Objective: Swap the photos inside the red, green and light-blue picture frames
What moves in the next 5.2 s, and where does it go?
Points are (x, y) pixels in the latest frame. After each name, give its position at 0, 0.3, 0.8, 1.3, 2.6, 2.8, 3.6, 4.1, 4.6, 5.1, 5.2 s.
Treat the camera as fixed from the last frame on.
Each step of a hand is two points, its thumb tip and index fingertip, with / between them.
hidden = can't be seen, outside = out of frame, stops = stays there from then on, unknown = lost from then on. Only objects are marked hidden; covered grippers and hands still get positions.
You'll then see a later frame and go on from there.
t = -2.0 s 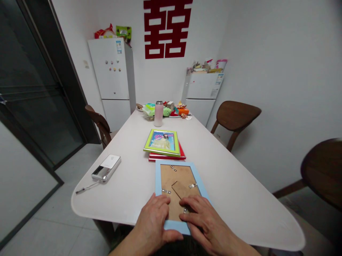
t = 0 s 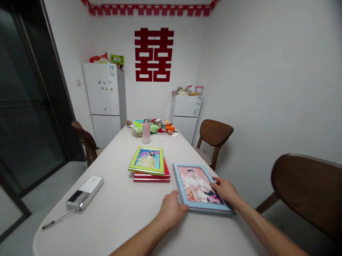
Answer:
green picture frame: (148, 160) (148, 160) (148, 174) (163, 216) (150, 221) (150, 221) (152, 221) (155, 222) (154, 223) (152, 221) (150, 226)
brown backing board with stand: hidden hidden hidden (151, 221) (145, 220) (144, 220) (146, 220) (149, 221) (148, 224) (146, 221) (142, 219)
photo of woman in yellow dress: (148, 159) (148, 159) (148, 173) hidden hidden hidden hidden hidden hidden hidden hidden
left hand: (186, 206)/(181, 194) (156, 180)/(156, 179) (140, 178)/(143, 177) outside/(159, 230) outside/(136, 227) outside/(136, 231) outside/(136, 244) outside/(136, 254) outside/(137, 251) (137, 247)/(134, 215) (133, 229)/(131, 206)
right hand: (212, 182)/(211, 178) (174, 175)/(173, 166) (155, 193)/(154, 188) (185, 192)/(173, 181) (152, 250)/(145, 247) (150, 251)/(143, 254) (137, 213)/(136, 216) (151, 190)/(150, 191) (150, 192)/(148, 190) (160, 225)/(156, 210) (157, 221)/(154, 207)

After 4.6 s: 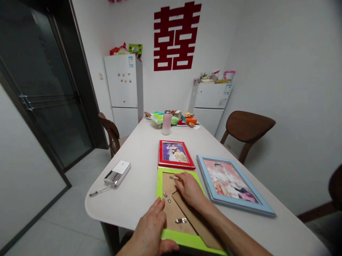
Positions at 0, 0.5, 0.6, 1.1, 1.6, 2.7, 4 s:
brown backing board with stand: (182, 204) (181, 201) (181, 199) (143, 194) (140, 196) (132, 192) (132, 192)
photo of woman in yellow dress: hidden hidden hidden (184, 203) (187, 204) (155, 197) (164, 174)
left hand: (176, 254)/(168, 226) (169, 222)/(164, 196) (166, 207)/(161, 188) (136, 189)/(138, 186) (130, 193)/(126, 181) (140, 208)/(139, 190) (160, 190)/(162, 175)
right hand: (177, 179)/(174, 177) (190, 208)/(183, 195) (188, 204)/(182, 192) (205, 204)/(205, 193) (209, 204)/(207, 184) (207, 201)/(207, 190) (174, 178)/(170, 177)

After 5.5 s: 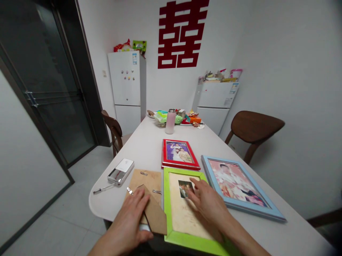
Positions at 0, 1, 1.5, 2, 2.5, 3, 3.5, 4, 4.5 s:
brown backing board with stand: (145, 197) (194, 206) (192, 202) (194, 201) (196, 206) (194, 203) stops
left hand: (150, 237)/(150, 197) (194, 246)/(184, 206) (194, 241)/(186, 212) outside/(186, 218) outside/(185, 221) outside/(184, 220) outside/(185, 221) stops
right hand: (186, 189)/(188, 182) (214, 230)/(200, 208) (206, 213)/(199, 203) (209, 197)/(205, 200) (212, 204)/(207, 205) (199, 231)/(191, 232) (203, 232)/(193, 235) (176, 196)/(175, 201) (182, 180)/(180, 181)

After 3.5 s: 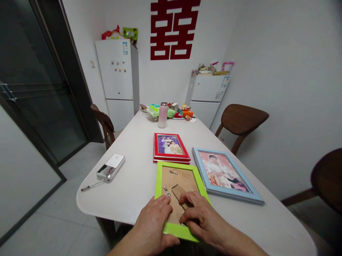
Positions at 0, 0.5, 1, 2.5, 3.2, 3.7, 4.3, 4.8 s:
green picture frame: (180, 196) (182, 198) (181, 197) (209, 174) (225, 166) (226, 171) stops
red picture frame: (170, 146) (170, 146) (170, 146) (170, 146) (170, 146) (173, 145) (169, 151) (170, 179)
photo of woman in yellow dress: hidden hidden hidden (214, 176) (225, 165) (226, 170) stops
left hand: (178, 249)/(173, 212) (179, 251)/(176, 213) (179, 250)/(175, 212) (222, 203)/(197, 171) (215, 180)/(211, 169) (170, 160)/(170, 156) (171, 172)/(174, 167) (160, 169)/(158, 159)
right hand: (190, 221)/(180, 225) (166, 189)/(164, 194) (172, 173)/(171, 174) (224, 180)/(214, 172) (241, 159)/(241, 158) (189, 163)/(188, 155) (189, 155)/(185, 157) (192, 214)/(184, 197)

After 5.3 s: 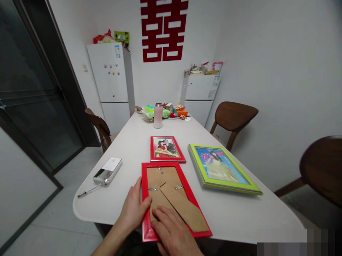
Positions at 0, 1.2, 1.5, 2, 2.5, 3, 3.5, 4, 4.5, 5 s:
red picture frame: (170, 197) (166, 203) (166, 203) (168, 201) (169, 201) (170, 204) (174, 201) (176, 202) (184, 207) (179, 202)
brown backing board with stand: (170, 196) (161, 207) (162, 207) (164, 203) (165, 204) (168, 205) (127, 201) (127, 203) (111, 209) (111, 209)
purple wedding photo: hidden hidden hidden hidden hidden hidden (173, 197) (176, 199) (180, 196) (145, 193)
left hand: (148, 196)/(143, 176) (148, 197)/(146, 178) (148, 197)/(147, 179) (148, 197)/(146, 179) (148, 197)/(145, 179) (153, 195)/(148, 180) (119, 189)/(115, 178) (117, 192)/(114, 179) (186, 232)/(178, 192) (134, 205)/(130, 183)
right hand: (158, 236)/(149, 223) (170, 221)/(165, 224) (163, 207)/(158, 203) (158, 178)/(158, 180) (166, 182)/(164, 175) (177, 200)/(171, 187) (189, 192)/(187, 183) (197, 195)/(194, 178) (195, 189)/(200, 171) (198, 193)/(196, 176)

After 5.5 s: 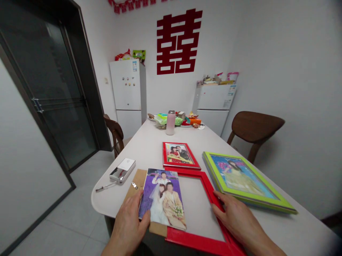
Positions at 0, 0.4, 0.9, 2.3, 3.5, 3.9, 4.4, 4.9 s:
brown backing board with stand: (138, 186) (138, 186) (138, 186) (143, 193) (190, 199) stops
purple wedding photo: (163, 198) (164, 198) (167, 181) (192, 203) hidden hidden hidden hidden
left hand: (146, 209)/(145, 191) (163, 222)/(163, 194) (165, 188)/(164, 172) (163, 228)/(163, 199) (184, 234)/(180, 204) (186, 230)/(185, 210) outside/(186, 209) outside/(184, 209)
right hand: (215, 202)/(212, 192) (181, 194)/(178, 181) (182, 179)/(179, 173) (200, 190)/(204, 188) (212, 225)/(200, 203) (212, 228)/(201, 207) (204, 197)/(202, 198) (205, 214)/(195, 206)

